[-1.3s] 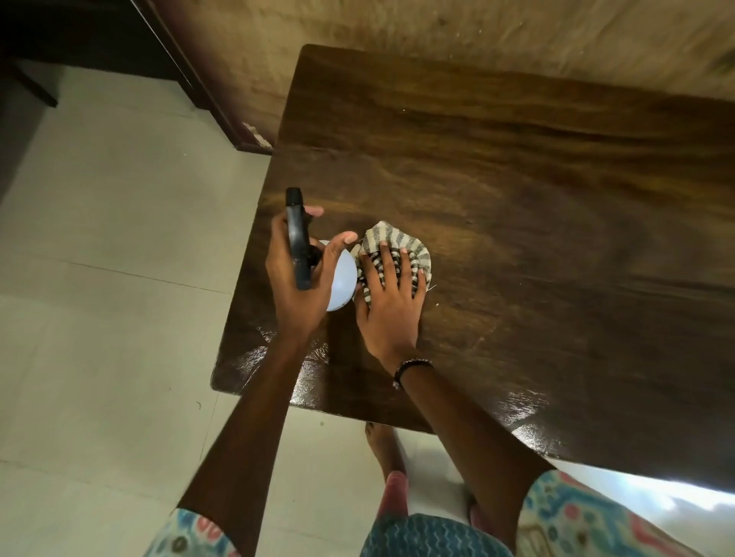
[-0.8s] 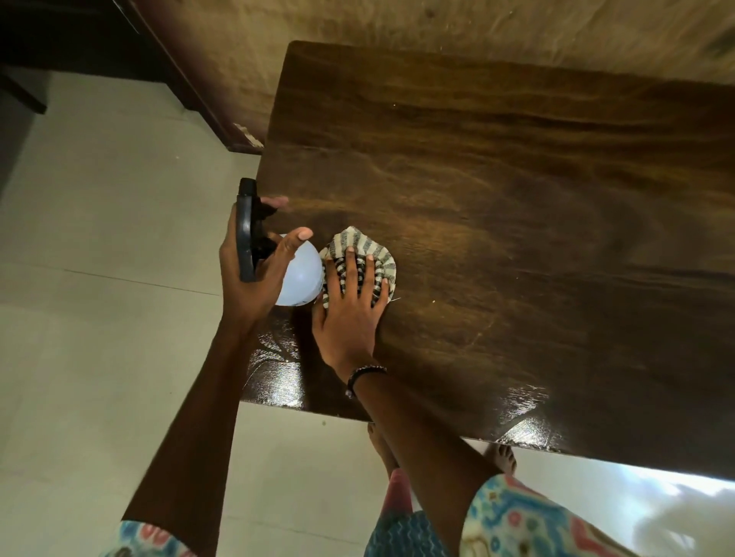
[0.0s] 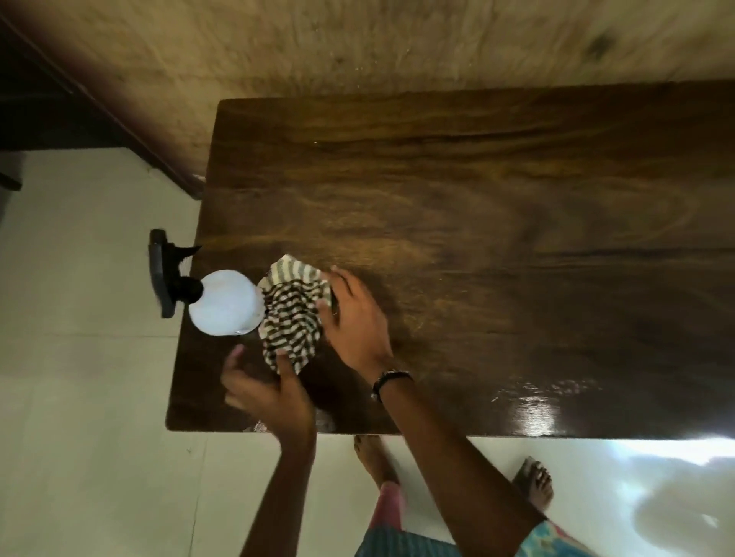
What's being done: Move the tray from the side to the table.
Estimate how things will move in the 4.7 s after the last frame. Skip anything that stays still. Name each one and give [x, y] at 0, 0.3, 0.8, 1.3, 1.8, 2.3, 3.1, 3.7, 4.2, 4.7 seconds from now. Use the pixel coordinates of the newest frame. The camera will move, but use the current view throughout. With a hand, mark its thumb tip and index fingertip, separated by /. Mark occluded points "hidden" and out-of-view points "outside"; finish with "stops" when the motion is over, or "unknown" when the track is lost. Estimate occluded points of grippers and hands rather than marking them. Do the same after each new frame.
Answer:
patterned tray with cups, bowl and spoons: hidden hidden outside outside outside outside outside [615, 246] [567, 245] [563, 241]
left hand: [289, 350]/[248, 347] [489, 321]/[469, 296] outside outside outside outside outside [511, 260]/[501, 250] [466, 258]/[449, 252] [462, 253]/[445, 243]
right hand: [322, 299]/[326, 270] [558, 301]/[551, 283] outside outside outside outside outside [729, 254]/[725, 244] [680, 253]/[680, 243] [671, 244]/[675, 240]

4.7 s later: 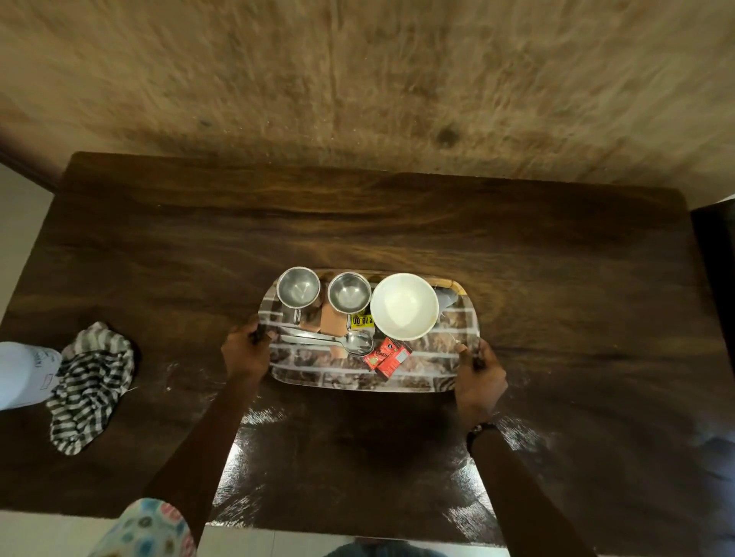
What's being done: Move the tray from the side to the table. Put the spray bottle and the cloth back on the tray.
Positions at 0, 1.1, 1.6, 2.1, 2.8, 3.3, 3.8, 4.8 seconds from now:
white spray bottle with black trigger: [23, 374] [23, 374] [23, 374] [30, 367] [50, 379] [219, 381] [494, 382] outside
striped checkered cloth: [91, 385] [91, 385] [91, 385] [97, 377] [118, 358] [272, 365] [572, 367] outside
patterned tray with cups, bowl and spoons: [367, 332] [382, 327] stops
left hand: [272, 335]/[262, 322] [139, 374]/[121, 357] outside outside outside [187, 364]/[193, 363] [591, 359]/[580, 345] outside
right hand: [462, 345]/[475, 338] [268, 341]/[263, 319] [49, 404]/[59, 348] [54, 421]/[62, 353] [105, 376]/[87, 340] [276, 391]/[258, 342] [595, 395]/[594, 343] outside

